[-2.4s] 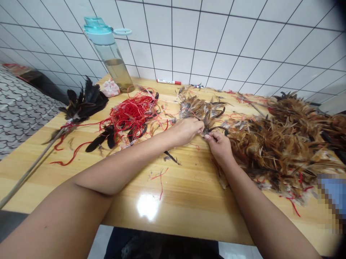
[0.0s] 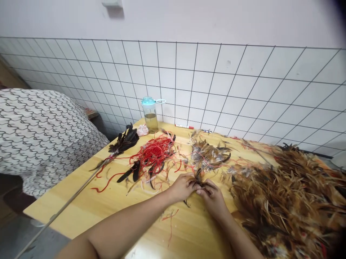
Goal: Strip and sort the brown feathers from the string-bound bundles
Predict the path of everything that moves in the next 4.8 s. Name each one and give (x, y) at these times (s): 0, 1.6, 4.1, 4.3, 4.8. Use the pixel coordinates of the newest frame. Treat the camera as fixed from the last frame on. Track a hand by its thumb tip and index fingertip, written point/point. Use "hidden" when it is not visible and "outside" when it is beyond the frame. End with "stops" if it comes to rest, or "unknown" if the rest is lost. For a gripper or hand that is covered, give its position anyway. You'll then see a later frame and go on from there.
small bunch of brown feathers: (199, 177) (218, 165) (219, 165) (220, 164) (217, 165)
left hand: (199, 186)/(202, 188) (176, 165)/(176, 167) (197, 166)/(197, 166) (199, 161)/(194, 163) (215, 174)/(206, 174)
right hand: (198, 188)/(199, 193) (214, 178)/(215, 186) (217, 176)/(215, 181) (217, 175)/(215, 182) (212, 175)/(213, 184)

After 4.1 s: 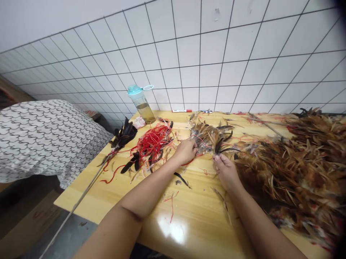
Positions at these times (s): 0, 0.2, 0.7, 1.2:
left hand: (197, 149)/(196, 149) (196, 144)/(191, 146) (212, 155)/(203, 155) (209, 151)/(203, 153)

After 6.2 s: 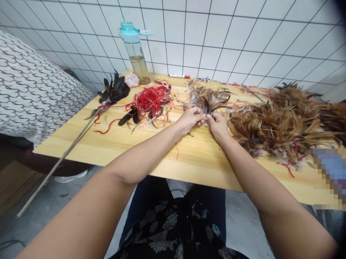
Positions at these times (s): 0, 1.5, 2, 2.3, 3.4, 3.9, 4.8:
left hand: (208, 115)/(202, 116) (207, 116)/(207, 114) (205, 112)/(204, 113) (206, 111)/(203, 112) (205, 116)/(200, 109) (209, 119)/(202, 116) (209, 122)/(204, 120)
right hand: (207, 116)/(210, 121) (208, 116)/(209, 120) (208, 116)/(209, 121) (208, 117)/(208, 121) (206, 118)/(210, 123) (204, 118)/(207, 124) (203, 122)/(205, 126)

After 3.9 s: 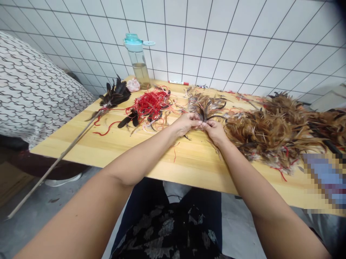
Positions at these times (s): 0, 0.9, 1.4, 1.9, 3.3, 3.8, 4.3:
tangle of red strings: (151, 104) (151, 104) (151, 104) (151, 104) (151, 104) (152, 98) (147, 94)
left hand: (206, 123)/(199, 121) (206, 126)/(200, 125) (205, 126)/(202, 123) (208, 123)/(204, 119) (141, 108)/(142, 108) (142, 112)/(144, 115) (129, 86)/(127, 90)
right hand: (200, 123)/(203, 128) (200, 126)/(202, 130) (200, 125)/(202, 129) (203, 121)/(208, 127) (208, 118)/(213, 124) unknown

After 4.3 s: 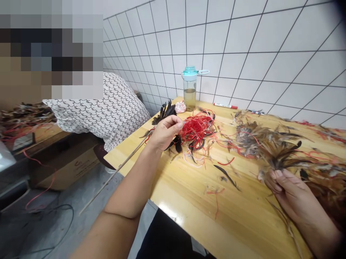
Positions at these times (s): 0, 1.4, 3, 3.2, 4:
left hand: (184, 124)/(180, 125) (183, 142)/(186, 143) (177, 131)/(179, 132) (179, 131)/(179, 132) (166, 112)/(167, 112)
right hand: (273, 173)/(281, 182) (269, 173)/(277, 183) (267, 175)/(276, 181) (267, 176)/(274, 178) (266, 174)/(277, 183)

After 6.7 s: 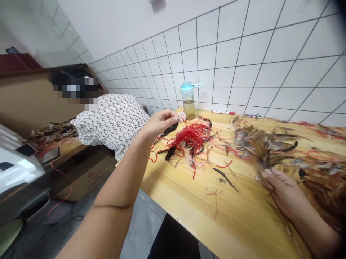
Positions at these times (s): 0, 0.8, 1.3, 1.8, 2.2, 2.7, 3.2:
small bunch of brown feathers: hidden (277, 159) (275, 159) (270, 157) (269, 158) (259, 159) (246, 166)
short red string piece: (225, 166) (225, 166) (225, 166) (225, 166) (228, 164) (238, 167) hidden
left hand: (182, 118)/(178, 121) (256, 161)/(251, 162) (255, 164)/(250, 165) (215, 141)/(214, 142) (224, 167)/(224, 166) (231, 166)/(231, 169) (235, 170)/(241, 170)

